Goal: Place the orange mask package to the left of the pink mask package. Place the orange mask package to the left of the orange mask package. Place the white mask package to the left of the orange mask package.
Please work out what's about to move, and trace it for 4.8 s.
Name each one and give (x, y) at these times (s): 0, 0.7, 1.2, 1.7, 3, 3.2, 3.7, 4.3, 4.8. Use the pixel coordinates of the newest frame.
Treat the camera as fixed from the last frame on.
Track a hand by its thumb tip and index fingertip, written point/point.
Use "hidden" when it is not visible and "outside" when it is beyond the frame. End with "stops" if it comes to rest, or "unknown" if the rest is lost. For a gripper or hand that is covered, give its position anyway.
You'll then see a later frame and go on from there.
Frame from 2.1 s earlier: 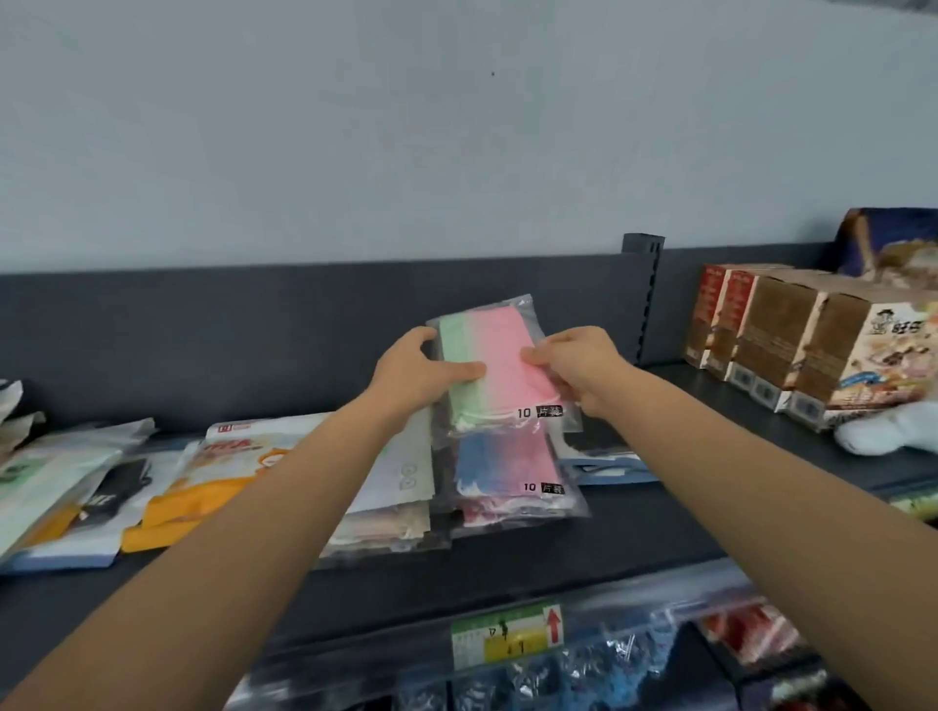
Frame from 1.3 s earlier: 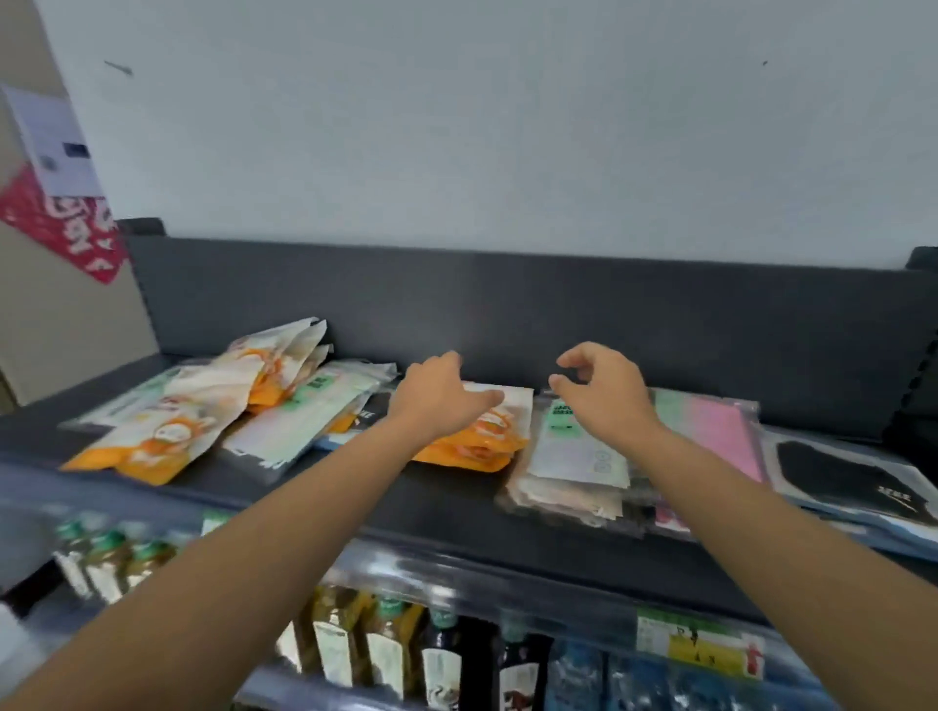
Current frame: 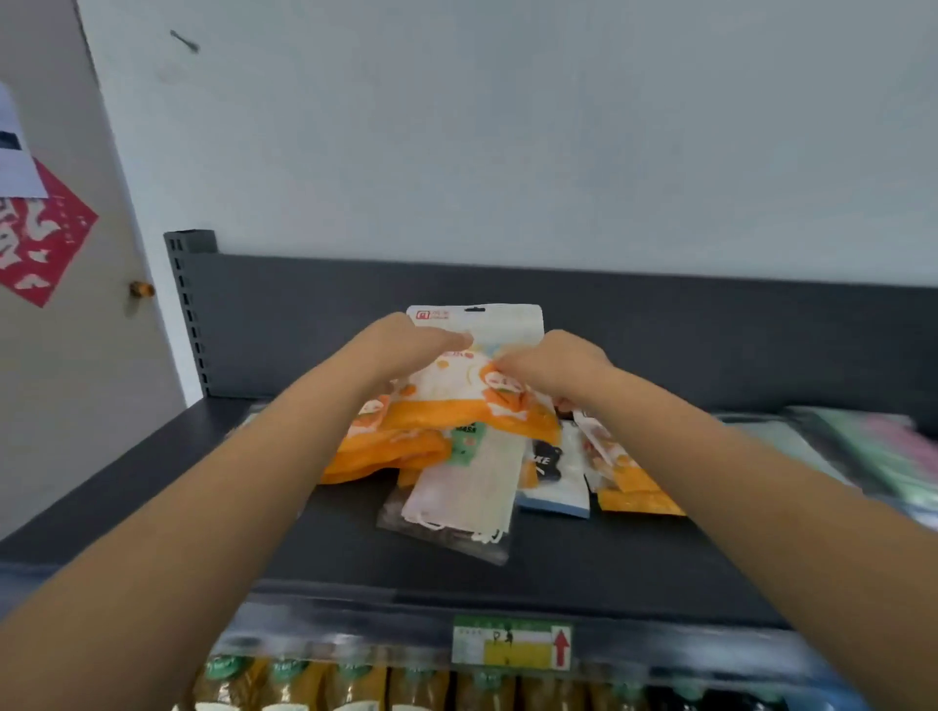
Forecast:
orange and white cartoon mask package: (472, 374) (662, 432) (647, 433) stops
orange and white cartoon mask package: (359, 425) (359, 425) (368, 412) (356, 416) (682, 426) stops
white mask package with green label: (466, 484) (466, 484) (466, 484) (466, 484) (466, 484) (466, 484) (468, 471) (503, 414) (796, 360)
left hand: (469, 333)/(428, 337) (654, 413)/(596, 403) (403, 356)/(372, 367) (338, 410)/(302, 395) (662, 408)/(598, 396) (599, 379)/(553, 386) (480, 470)/(430, 460) (507, 412)/(466, 410) (774, 378)/(749, 380)
right hand: (496, 356)/(521, 371) (668, 421)/(700, 428) (478, 368)/(508, 383) (372, 399)/(408, 396) (697, 419)/(712, 428) (694, 372)/(713, 401) (520, 475)/(540, 486) (557, 412)/(567, 429) (874, 360)/(897, 378)

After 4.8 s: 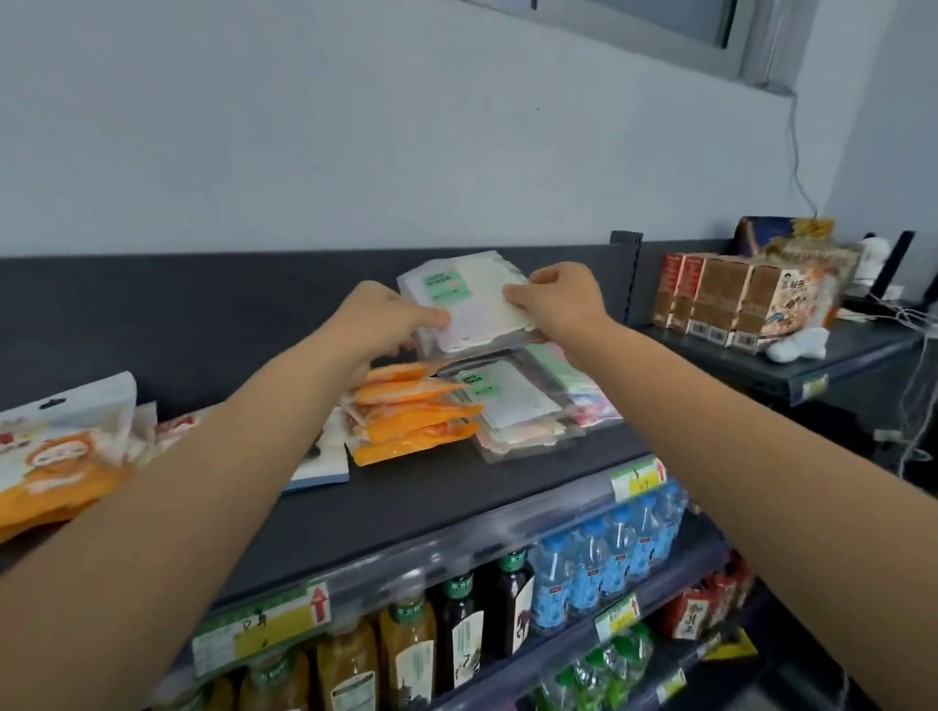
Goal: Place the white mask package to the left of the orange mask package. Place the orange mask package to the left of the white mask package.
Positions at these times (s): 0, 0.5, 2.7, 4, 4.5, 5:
white mask package with green label: (466, 301) (530, 373) hidden hidden hidden hidden
white mask package with green label and blue print: hidden hidden (291, 257) (502, 378) stops
black mask in white and blue package: (315, 454) (315, 454) (315, 454) (315, 454) (287, 450) (263, 455)
left hand: (446, 315)/(436, 322) (515, 345)/(476, 333) (336, 257)/(293, 269) (215, 477)/(203, 476) (219, 453)/(156, 439) (143, 489)/(136, 515)
right hand: (507, 291)/(527, 303) (547, 354)/(556, 349) (341, 255)/(345, 262) (295, 453)/(299, 462) (243, 502)/(285, 425) (223, 510)/(256, 396)

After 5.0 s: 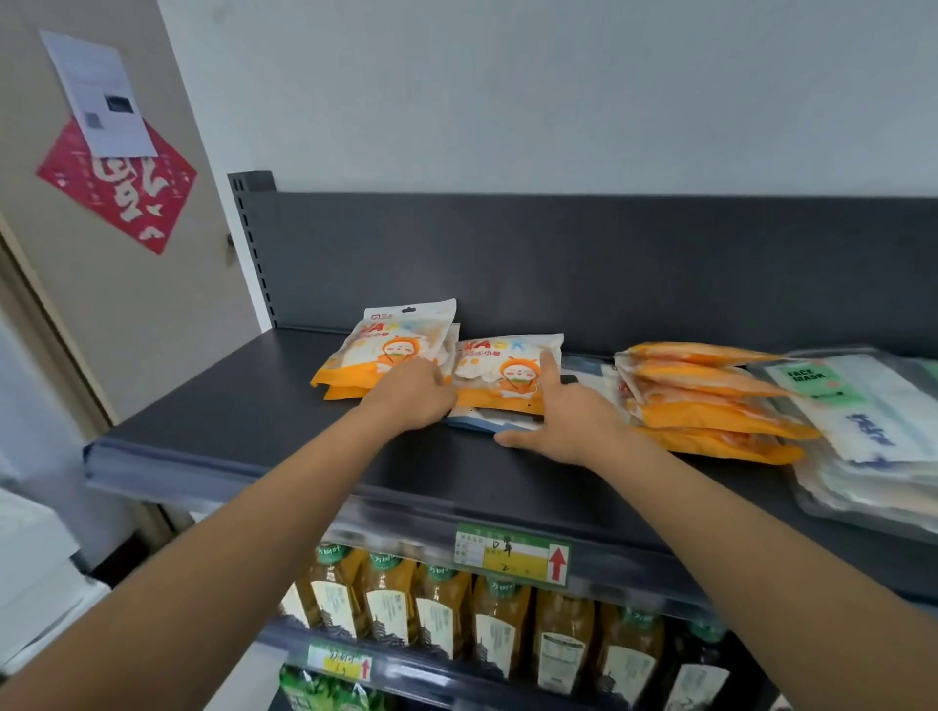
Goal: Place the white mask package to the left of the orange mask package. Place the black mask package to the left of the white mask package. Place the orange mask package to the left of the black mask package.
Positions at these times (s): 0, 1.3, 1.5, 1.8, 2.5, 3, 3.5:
black mask in white and blue package: (535, 396) (798, 408) outside outside outside outside outside
left hand: (447, 394)/(439, 411) (727, 369)/(736, 347) outside outside outside outside (633, 430)/(574, 422)
right hand: (495, 435)/(543, 340) outside outside outside outside outside (739, 358)/(721, 334)

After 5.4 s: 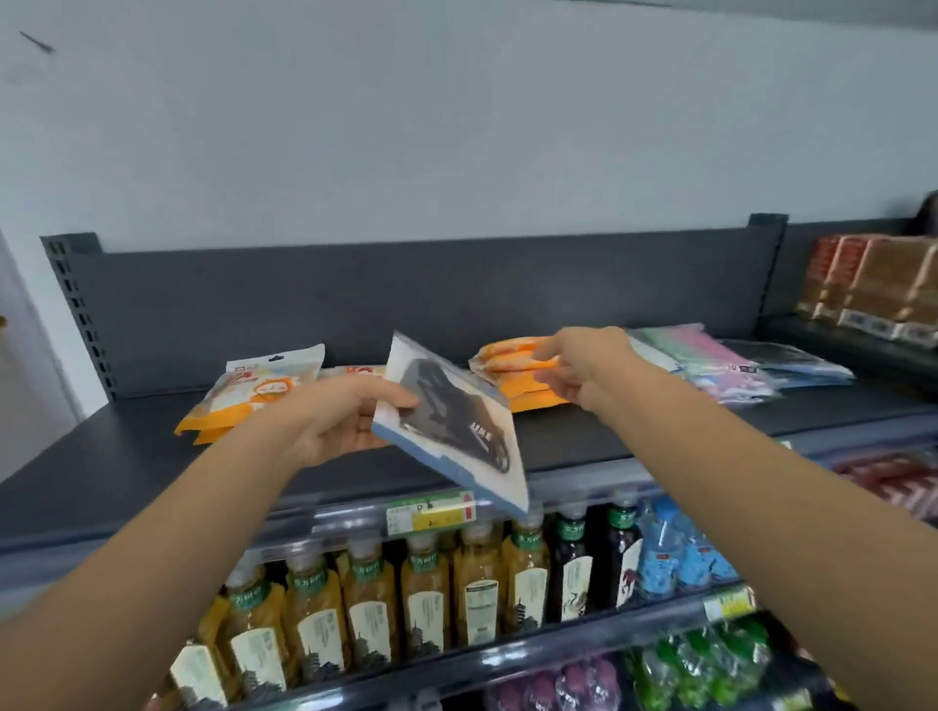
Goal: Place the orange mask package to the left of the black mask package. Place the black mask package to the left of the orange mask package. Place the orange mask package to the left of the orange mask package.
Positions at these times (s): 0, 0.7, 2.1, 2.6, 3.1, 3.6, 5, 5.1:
black mask in white and blue package: (451, 419) (715, 341) (759, 348) stops
orange and white cartoon mask package: (352, 375) (352, 375) (352, 375) (352, 375) (378, 396) (386, 390) (519, 344) (519, 344)
orange and white cartoon mask package: (252, 391) (252, 391) (252, 391) (252, 391) (281, 379) stops
left hand: (418, 404)/(419, 397) (714, 342)/(704, 337) (686, 316)/(646, 303) (421, 406)/(346, 385) (298, 394)/(261, 385) (365, 370)/(330, 362) (412, 298)/(395, 319) (365, 309)/(344, 325)
right hand: (529, 363)/(549, 347) (778, 330)/(775, 336) (734, 286)/(728, 284) (481, 320)/(476, 321) (368, 358)/(401, 355) (395, 349)/(411, 350) (488, 249)/(486, 251) (431, 263)/(431, 268)

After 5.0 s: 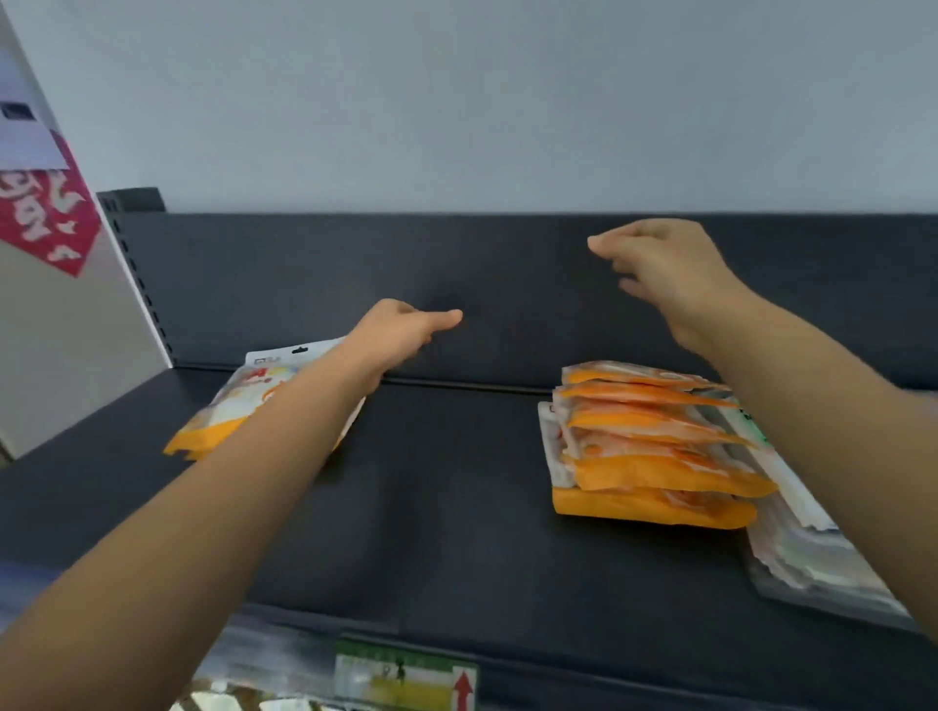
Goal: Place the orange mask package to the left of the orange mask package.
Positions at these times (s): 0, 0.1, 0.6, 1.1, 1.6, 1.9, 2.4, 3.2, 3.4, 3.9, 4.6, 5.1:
orange and white cartoon mask package: (639, 377) (639, 377) (639, 377) (639, 377) (639, 377) (639, 377) (639, 377) (639, 377) (639, 377) (639, 377) (623, 396) (628, 398)
orange and white cartoon mask package: (249, 399) (249, 399) (245, 399) (374, 286) (641, 343) (643, 368) (643, 368) (643, 368) (643, 368) (643, 368) (641, 385) (645, 388)
orange and white cartoon mask package: (287, 428) (287, 428) (287, 428) (287, 428) (287, 428) (287, 428) (288, 418) (507, 288) (617, 321) (644, 345) stops
left hand: (461, 306)/(441, 329) (394, 315)/(375, 329) (236, 373)/(224, 383) (350, 264)/(356, 280) (617, 322)/(604, 344) (589, 308)/(559, 328) (310, 373)/(273, 369) (455, 252)/(446, 278) (584, 289)/(553, 303) (598, 329)/(557, 361) (590, 338)/(578, 386) (572, 332)/(570, 393)
right hand: (587, 241)/(586, 243) (484, 260)/(490, 265) (277, 368)/(329, 361) (408, 261)/(456, 261) (666, 316)/(678, 340) (645, 283)/(663, 321) (352, 384)/(403, 377) (571, 253)/(600, 263) (684, 275)/(708, 294) (726, 315)/(717, 357) (712, 321)/(683, 361) (728, 323)/(689, 364)

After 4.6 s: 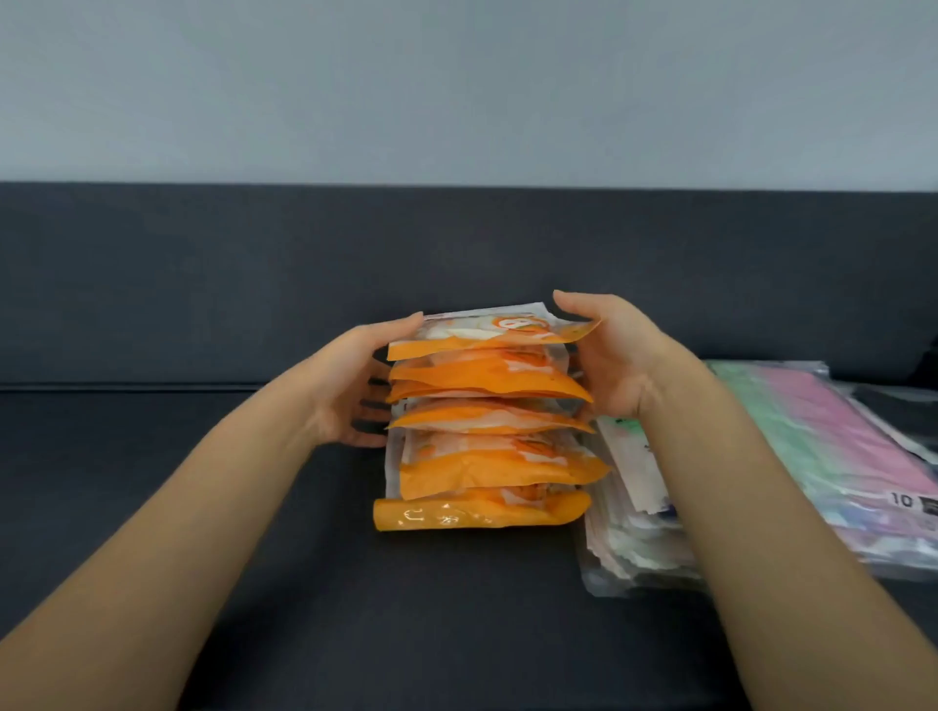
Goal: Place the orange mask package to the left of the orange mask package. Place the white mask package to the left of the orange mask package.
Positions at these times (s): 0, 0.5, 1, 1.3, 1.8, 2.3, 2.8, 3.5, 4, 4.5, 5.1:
orange and white cartoon mask package: (488, 419) (494, 421) (494, 415) (491, 416) (465, 420) (463, 423) (301, 440) outside outside outside outside
orange and white cartoon mask package: (481, 393) (487, 395) (486, 391) (484, 394) (461, 398) (458, 406) (309, 421) outside outside outside outside
orange and white cartoon mask package: (484, 386) (490, 387) (489, 383) (486, 386) (464, 390) (460, 400) (313, 414) outside outside outside outside
orange and white cartoon mask package: (488, 371) (493, 375) (491, 372) (490, 373) (468, 380) (461, 391) (298, 404) outside outside outside outside
orange and white cartoon mask package: (491, 331) (492, 333) (486, 331) (483, 331) (462, 336) (455, 341) (315, 348) (9, 342) (21, 345) (6, 338) (6, 338)
orange and white cartoon mask package: (495, 468) (503, 469) (501, 465) (500, 464) (471, 467) (471, 470) (291, 492) outside outside outside outside
orange and white cartoon mask package: (482, 510) (489, 511) (488, 505) (486, 506) (465, 511) (472, 514) (280, 543) outside outside outside outside
left hand: (427, 322)/(429, 378) (408, 317)/(423, 387) (397, 325)/(401, 390) (405, 328)/(411, 392) (392, 334)/(411, 376) (384, 336)/(406, 368) (260, 339)/(274, 371) outside outside outside (224, 250)/(232, 265)
right hand: (552, 298)/(526, 343) (569, 300)/(533, 346) (563, 304)/(517, 348) (564, 300)/(515, 345) (520, 327)/(496, 361) (502, 349)/(485, 366) (362, 362)/(361, 367) (33, 350)/(96, 351) (46, 351)/(78, 365) (88, 307)/(120, 351) (425, 284)/(487, 305)

